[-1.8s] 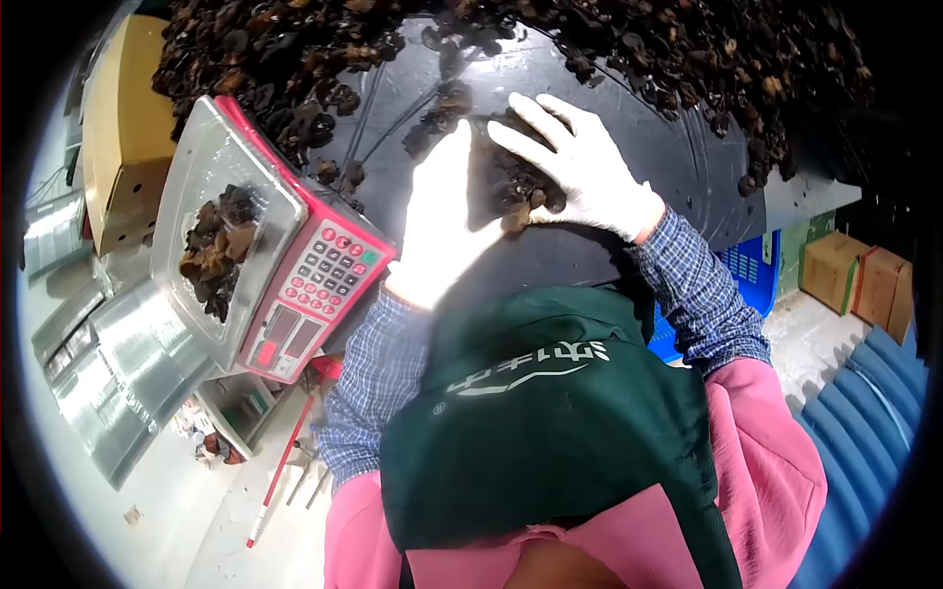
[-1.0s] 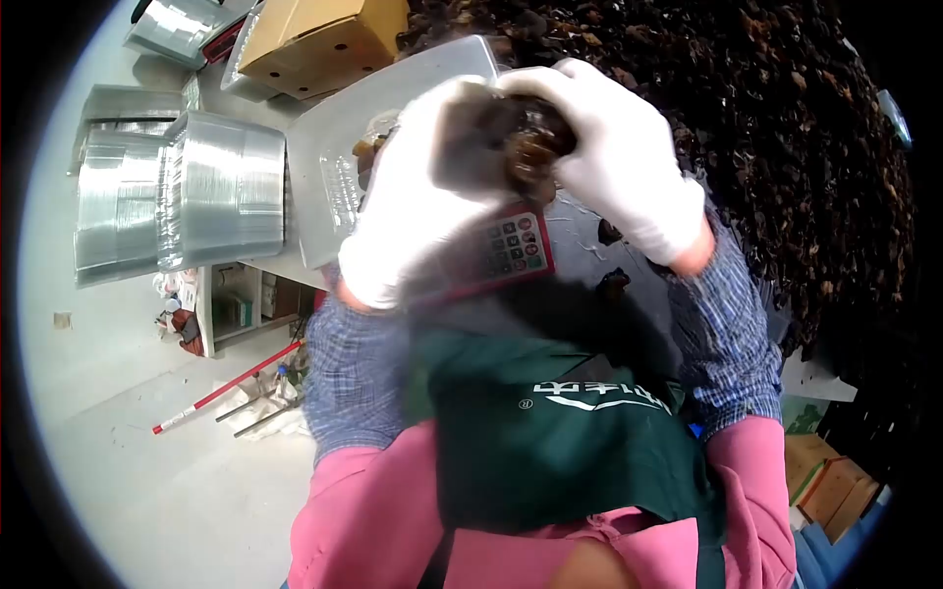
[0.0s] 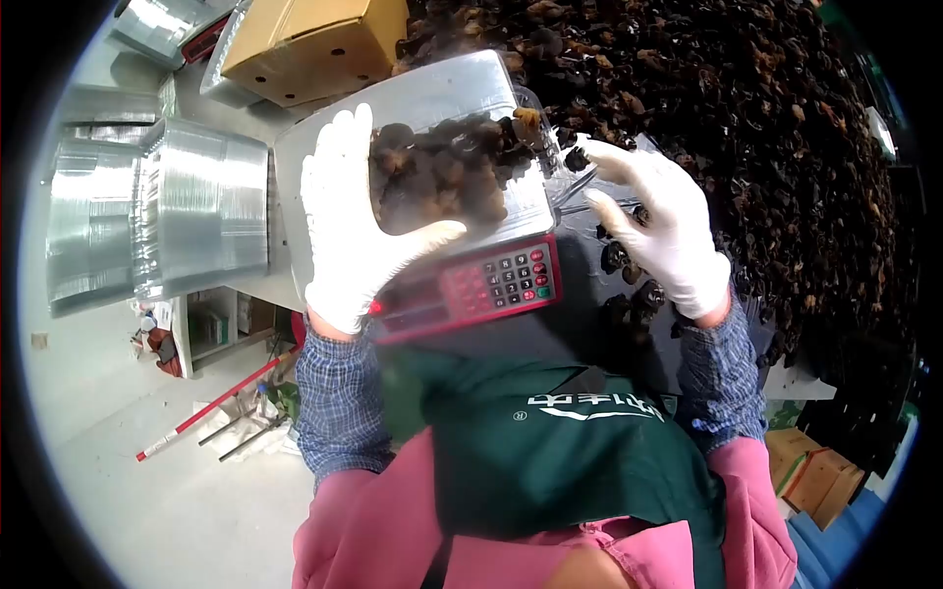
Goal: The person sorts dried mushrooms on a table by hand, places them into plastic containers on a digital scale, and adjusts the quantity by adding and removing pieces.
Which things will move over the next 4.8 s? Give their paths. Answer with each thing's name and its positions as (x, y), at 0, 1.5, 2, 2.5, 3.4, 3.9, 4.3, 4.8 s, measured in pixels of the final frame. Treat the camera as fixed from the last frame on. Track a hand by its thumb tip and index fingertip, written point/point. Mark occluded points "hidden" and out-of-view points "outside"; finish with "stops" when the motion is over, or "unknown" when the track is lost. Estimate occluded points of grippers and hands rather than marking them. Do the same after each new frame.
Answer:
handful of dark mushrooms: (454, 168) (418, 180) (429, 170) stops
left hand: (456, 223)/(373, 113) (413, 211)/(386, 151) (385, 247)/(306, 148) (291, 255)/(241, 226) (291, 262)/(260, 231) (303, 260)/(271, 230) (301, 252)/(269, 222) (313, 268)/(268, 229)
right hand: (595, 204)/(594, 151) (460, 186)/(444, 116) (537, 169)/(539, 143) (724, 316)/(730, 309) (634, 335)/(645, 304) (639, 331)/(644, 290) (686, 389)/(690, 360) (616, 249)/(620, 198)

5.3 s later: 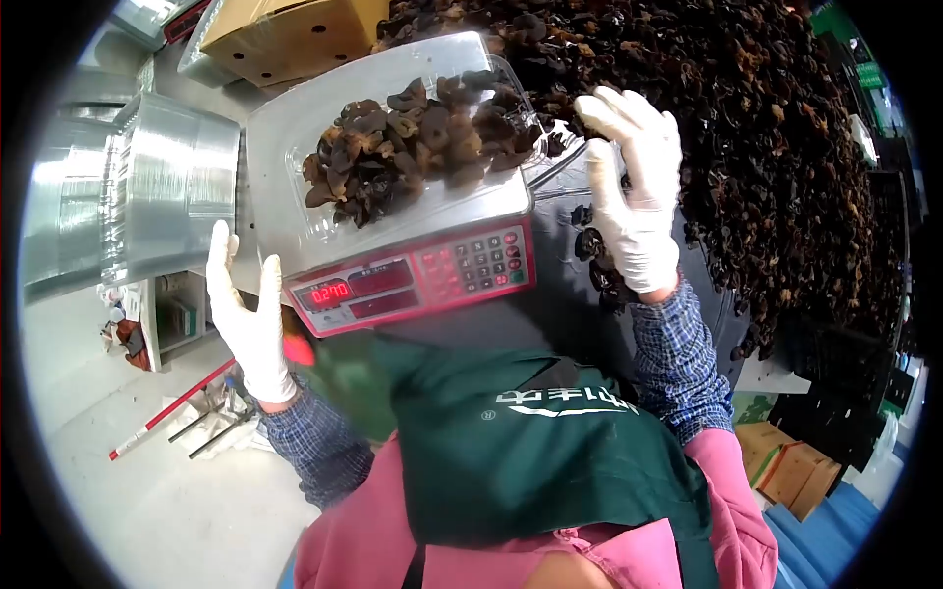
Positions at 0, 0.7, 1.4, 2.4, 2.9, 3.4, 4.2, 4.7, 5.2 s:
clear plastic container: (415, 149) (404, 152) (306, 37) outside outside outside outside outside hidden
clear plastic container: hidden hidden hidden hidden (315, 130) (353, 142) stops
handful of dark mushrooms: (413, 146) (402, 149) (294, 38) hidden hidden hidden hidden hidden hidden
left hand: (268, 262)/(221, 226) (299, 223)/(285, 196) (190, 134)/(190, 111) (115, 238)/(123, 248) (248, 208)/(244, 192) (592, 302)/(614, 260) (579, 230)/(588, 196) (581, 232)/(597, 201) (584, 248)/(597, 224)
right hand: (593, 145)/(583, 112) (531, 115)/(528, 116) outside (614, 22)/(598, 12) (720, 306)/(722, 290) (659, 316)/(665, 296) (657, 252)/(657, 241) (638, 258)/(640, 251) (701, 345)/(704, 324)

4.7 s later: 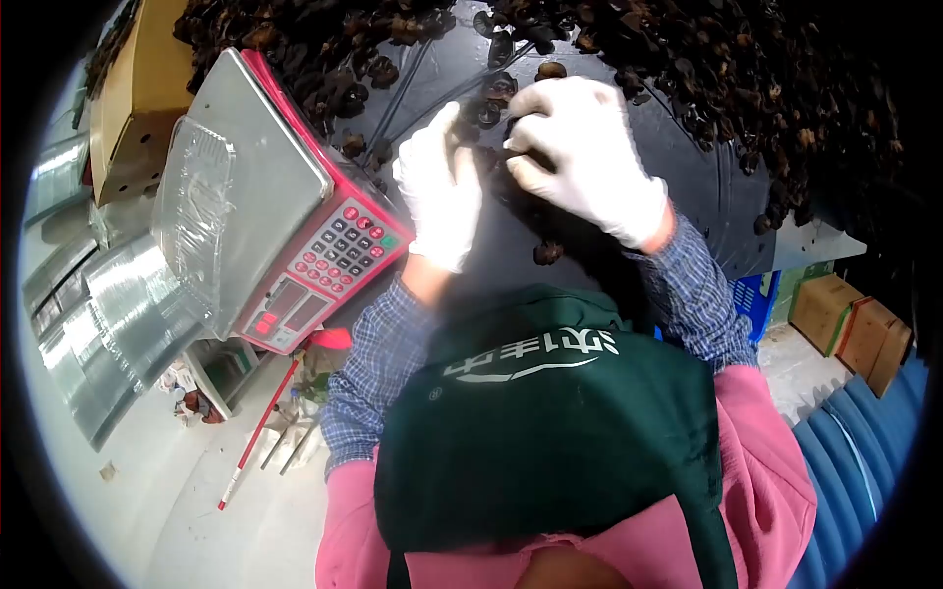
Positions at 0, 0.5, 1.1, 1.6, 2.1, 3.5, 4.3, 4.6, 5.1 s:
left hand: (459, 149)/(454, 105) (465, 167)/(462, 134) (477, 182)/(474, 144) (471, 192)/(449, 138) (477, 198)/(473, 142) (494, 195)/(474, 137) (484, 190)/(468, 136) (484, 189)/(470, 137) (494, 194)/(468, 136)
right hand: (523, 155)/(524, 144) (687, 238)/(683, 208) (552, 169)/(532, 151) (505, 200)/(485, 162) (494, 38)/outside (626, 42)/(628, 0) (699, 173)/(703, 149) (645, 159)/(661, 122) (675, 130)/(696, 97)

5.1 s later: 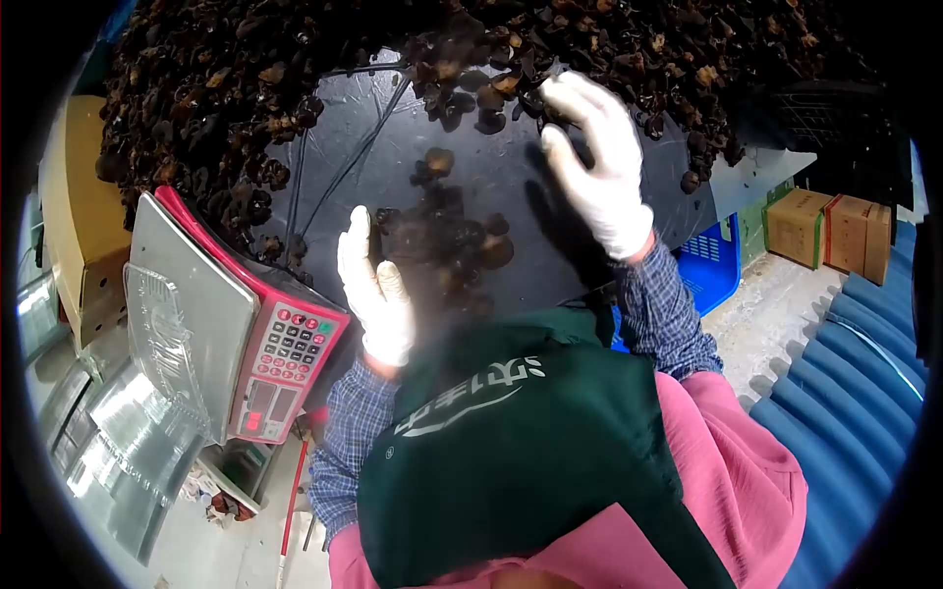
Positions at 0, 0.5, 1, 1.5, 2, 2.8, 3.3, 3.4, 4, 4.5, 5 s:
handful of dark mushrooms: (445, 247) (451, 244) (444, 244) (444, 244) (444, 244) (449, 248) (407, 236) (311, 259) (170, 352) (167, 339) (167, 339)
small clump of dark mushrooms: hidden hidden hidden hidden hidden hidden hidden hidden hidden (200, 269) (257, 201)
right hand: (544, 135)/(552, 92) (499, 222)/(487, 174) (457, 112)/(455, 68) (459, 93)/(449, 63) (409, 152)/(394, 129) (478, 263)/(429, 199) (412, 232)/(349, 209) (313, 245)/(230, 247) (166, 368)/(148, 347) (199, 343)/(155, 271) (236, 257)/(224, 235)

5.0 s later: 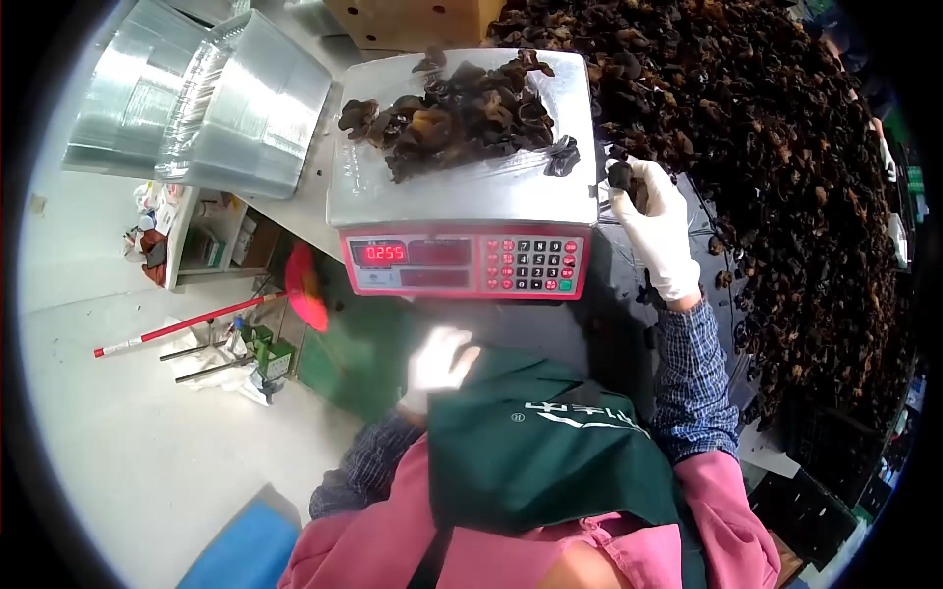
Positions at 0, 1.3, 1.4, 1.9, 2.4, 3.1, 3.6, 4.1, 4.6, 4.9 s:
clear plastic container: (449, 124) (449, 124) (449, 124) (449, 124) (460, 124) (482, 142) (470, 149) (470, 149) (469, 146) (436, 154)
handful of dark mushrooms: (449, 116) (449, 116) (449, 116) (449, 116) (462, 119) (495, 150) (460, 143) stops
small clump of dark mushrooms: (626, 181) (657, 271) (657, 266) (661, 275) stops
left hand: (473, 350)/(467, 334) (392, 324)/(392, 308) (342, 293)/(333, 271) (387, 80)/(380, 50) (405, 84)/(417, 72) (535, 117)/(538, 104) (547, 100)/(563, 76) (310, 146)/(307, 121) (363, 182)/(347, 143) (372, 189)/(355, 145)
right hand: (612, 190)/(618, 171) (650, 278)/(658, 255) (647, 273)/(657, 250) (653, 288)/(661, 260) (664, 286)/(672, 260) (679, 305)/(690, 280) (690, 339)/(699, 318) (662, 328)/(667, 301) (672, 286)/(677, 279) (440, 149)/(427, 140)

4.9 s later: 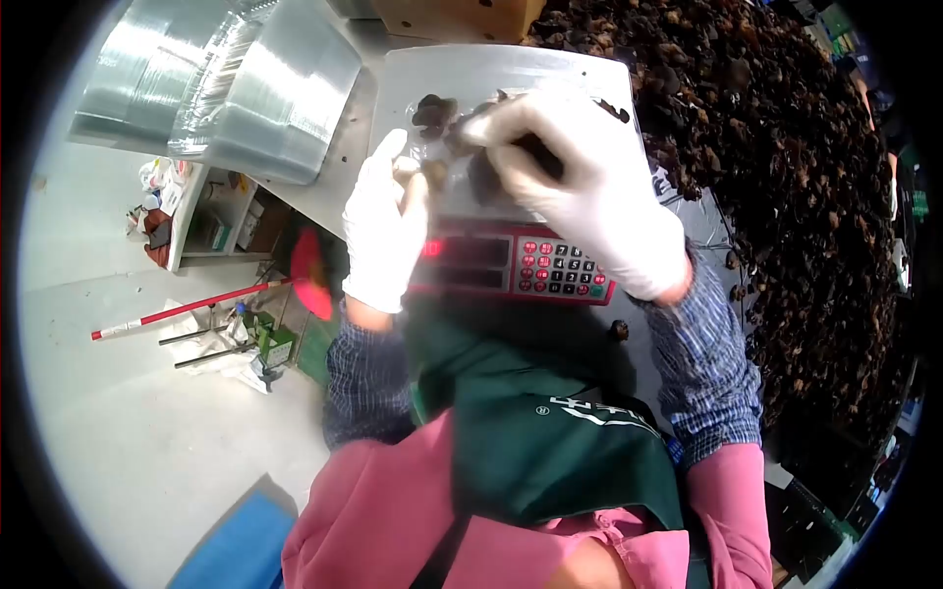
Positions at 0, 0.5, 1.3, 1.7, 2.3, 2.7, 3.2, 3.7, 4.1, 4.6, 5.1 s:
clear plastic container: (479, 150) (517, 145) (526, 152) (519, 127) outside outside stops
clear plastic container: hidden hidden hidden hidden hidden (220, 62) (229, 31) (551, 149) (544, 147) (524, 141) (554, 153)
handful of dark mushrooms: (479, 147) (521, 144) (526, 148) (519, 124) outside outside stops
small clump of dark mushrooms: (682, 286) (682, 286) (682, 286) (682, 286) (682, 286) (682, 286) (682, 286) (679, 281) (621, 242) (574, 148) (554, 152)
left hand: (411, 181)/(397, 133) (404, 186)/(390, 139) (403, 192)/(396, 168) (404, 163)/(406, 145) outside (216, 114)/(213, 120) (197, 87)/(190, 84) (484, 215)/(500, 186) (478, 209)/(505, 191) (481, 203)/(509, 191) (485, 204)/(513, 191)
right hand: (512, 149)/(502, 139) (594, 105)/(581, 55) (682, 214)/(677, 196) (639, 140)/(641, 146) outside outside (798, 325)/(792, 305) (660, 304)/(690, 261) (631, 247)/(638, 235) (595, 164)/(601, 138) (707, 313)/(720, 297)

